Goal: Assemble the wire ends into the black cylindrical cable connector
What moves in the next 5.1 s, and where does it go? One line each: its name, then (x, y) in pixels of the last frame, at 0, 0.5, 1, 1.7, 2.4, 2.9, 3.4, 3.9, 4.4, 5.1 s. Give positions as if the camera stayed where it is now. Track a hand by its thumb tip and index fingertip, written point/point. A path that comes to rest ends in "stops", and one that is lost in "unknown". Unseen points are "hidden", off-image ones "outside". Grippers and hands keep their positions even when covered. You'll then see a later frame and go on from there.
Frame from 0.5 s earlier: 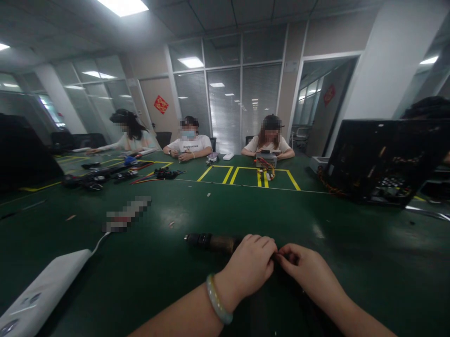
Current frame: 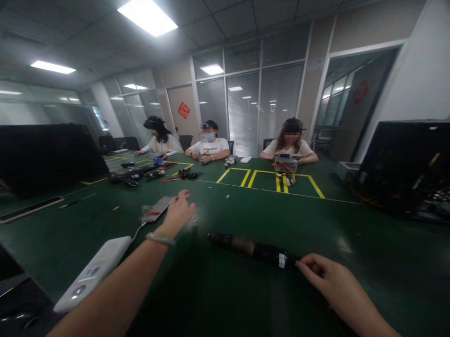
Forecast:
right hand: (300, 263)/(299, 268) (300, 264)/(299, 268) (300, 264)/(299, 268) (303, 264)/(300, 269) (306, 269)/(303, 273) (302, 271)/(301, 275) (304, 266)/(304, 274) (305, 267)/(306, 272) stops

